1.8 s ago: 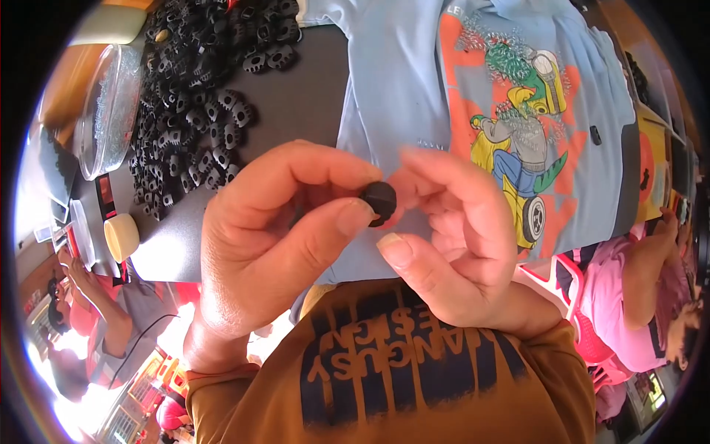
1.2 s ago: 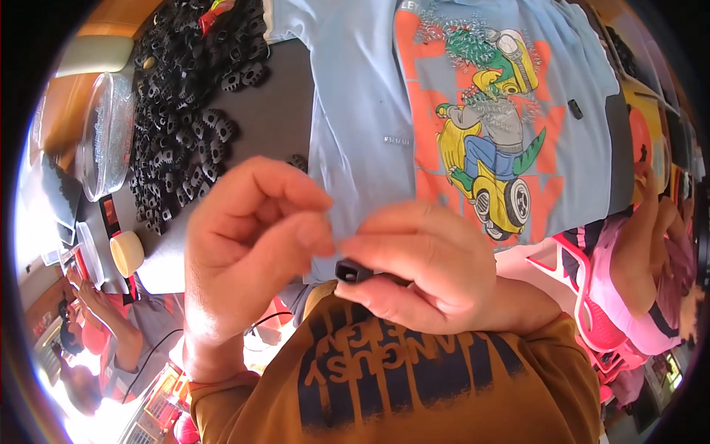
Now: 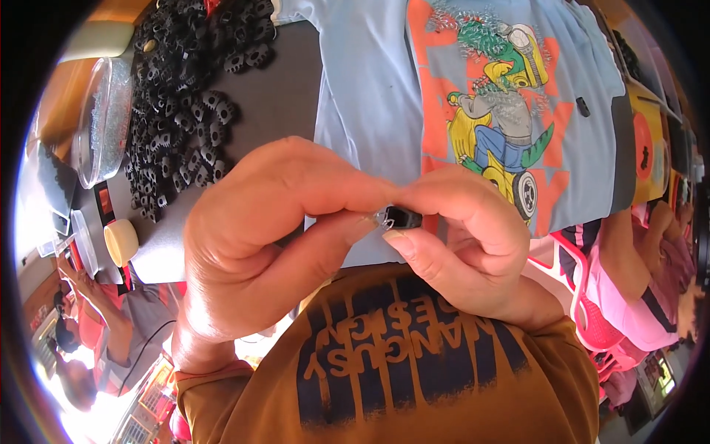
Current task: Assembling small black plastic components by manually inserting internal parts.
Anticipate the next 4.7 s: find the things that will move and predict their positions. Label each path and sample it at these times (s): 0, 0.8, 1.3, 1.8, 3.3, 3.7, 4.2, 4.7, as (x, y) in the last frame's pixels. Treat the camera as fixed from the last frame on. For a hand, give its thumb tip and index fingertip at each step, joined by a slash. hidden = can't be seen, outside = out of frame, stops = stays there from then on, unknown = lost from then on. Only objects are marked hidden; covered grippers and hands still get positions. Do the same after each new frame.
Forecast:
black plastic cord-lock housing: (404, 219) (408, 211) (411, 207) (395, 216) (368, 218) (365, 216) (359, 219) (357, 226)
small metal coil spring: (383, 219) (398, 211) (404, 208) (385, 216) (350, 219) (353, 217) hidden hidden
small black plastic plunger: hidden hidden hidden hidden (340, 206) (318, 200) (335, 213) (337, 220)
small bunch of black plastic housings: hidden (210, 182) (239, 182) (214, 186) stops
left hand: (352, 231)/(376, 204) (355, 254)/(369, 218) (276, 218)/(238, 163) (189, 189)/(173, 171) (332, 219)/(343, 183) (312, 217)/(314, 181) (324, 226)/(330, 192) (320, 230)/(328, 210)
right hand: (391, 238)/(398, 198) (420, 253)/(418, 219) (402, 232)/(398, 195) (389, 235)/(378, 196) (360, 236)/(356, 204) (367, 241)/(358, 203) (353, 239)/(354, 215) (355, 248)/(354, 226)

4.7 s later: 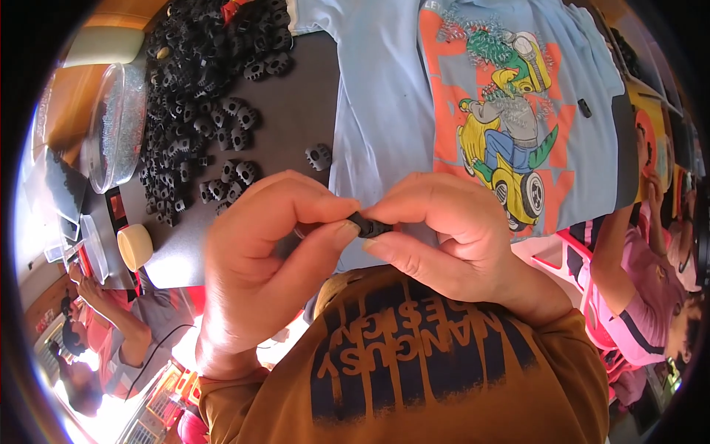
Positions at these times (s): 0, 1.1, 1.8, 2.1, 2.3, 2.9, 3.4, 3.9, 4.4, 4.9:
black plastic cord-lock housing: (376, 228) (404, 208) hidden hidden hidden hidden hidden hidden hidden hidden
black plastic cord-lock housing: (318, 157) (318, 157) (307, 165) (303, 169) (356, 238) (453, 205) (499, 187) (441, 217) (457, 253) (453, 268)
left hand: (341, 231)/(348, 212) (381, 224)/(376, 182) (319, 185)/(313, 161) (294, 185)/(282, 168) (347, 247)/(322, 209) (414, 227)/(423, 194) (470, 249)/(492, 195) (418, 244)/(441, 214) (432, 274)/(421, 227) (468, 127)/(504, 82)
right hand: (374, 248)/(373, 227) (396, 231)/(393, 208) unknown

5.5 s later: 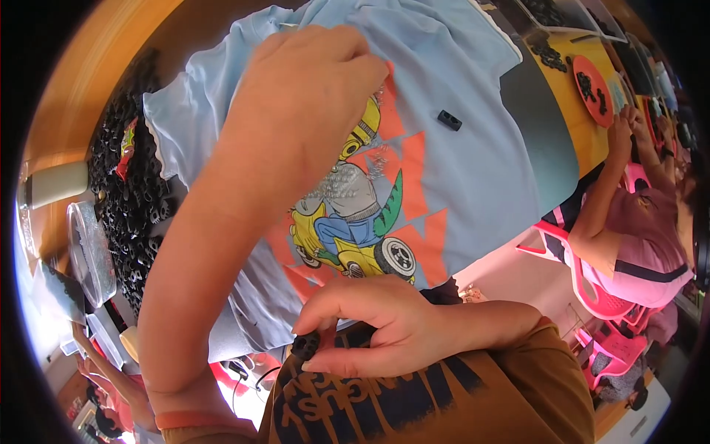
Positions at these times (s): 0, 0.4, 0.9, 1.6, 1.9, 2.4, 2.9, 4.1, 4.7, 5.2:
black plastic cord-lock housing: (305, 345) (309, 349) (317, 269) (311, 310) (314, 310) (303, 297) (286, 305) (268, 317) (260, 319) (254, 321)
small metal coil spring: hidden (331, 98) (288, 280) (278, 325) (277, 320) (277, 306) (261, 312) (240, 329) (248, 323) (254, 320)
left hand: (351, 88)/(367, 68) (306, 113)/(321, 90) (254, 282)/(259, 272) (249, 327)/(271, 321) (242, 305)/(279, 319) (258, 312)/(265, 301) (226, 282)/(263, 311) (226, 332)/(223, 319) (262, 340)/(248, 337) (227, 324)/(189, 300)
right hand: (318, 368)/(304, 330) (321, 371)/(305, 336) (322, 300)/(315, 259) (310, 329)/(307, 299) (313, 326)/(310, 295) (300, 315)/(302, 280) (299, 317)/(282, 295) (283, 338)/(262, 307) (290, 344)/(267, 324) (269, 339)/(245, 315)

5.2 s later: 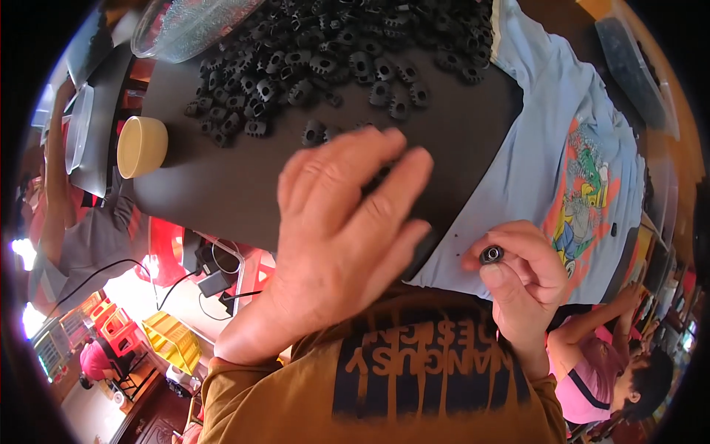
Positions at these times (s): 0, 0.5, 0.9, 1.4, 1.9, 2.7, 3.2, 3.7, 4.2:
black plastic cord-lock housing: (490, 255) (486, 259) (484, 261) (482, 261) (481, 260) (471, 260) (464, 261) (465, 259) (471, 252)
small black plastic plunger: hidden hidden hidden (467, 238) (486, 255) (466, 252) (460, 254) (461, 252) hidden
left hand: (397, 229)/(414, 169) (317, 121)/(329, 99) (327, 104)/(328, 95) (462, 257)/(460, 214) (473, 268)/(477, 241) (455, 259)/(463, 242) (447, 258)/(455, 242) (436, 258)/(462, 240) (446, 255)/(472, 234)
right hand: (479, 281)/(489, 244) (478, 280)/(486, 243) (473, 281)/(484, 244) (474, 278)/(485, 247) (471, 278)/(488, 254) (461, 277)/(475, 254) (457, 278)/(469, 255) (459, 275)/(471, 256) (468, 279)/(478, 258)

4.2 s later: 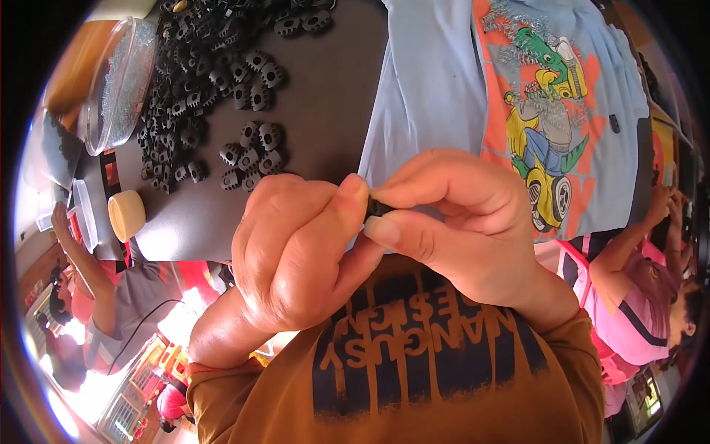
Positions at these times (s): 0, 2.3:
left hand: (368, 216)/(356, 190) (227, 138)/(224, 118)

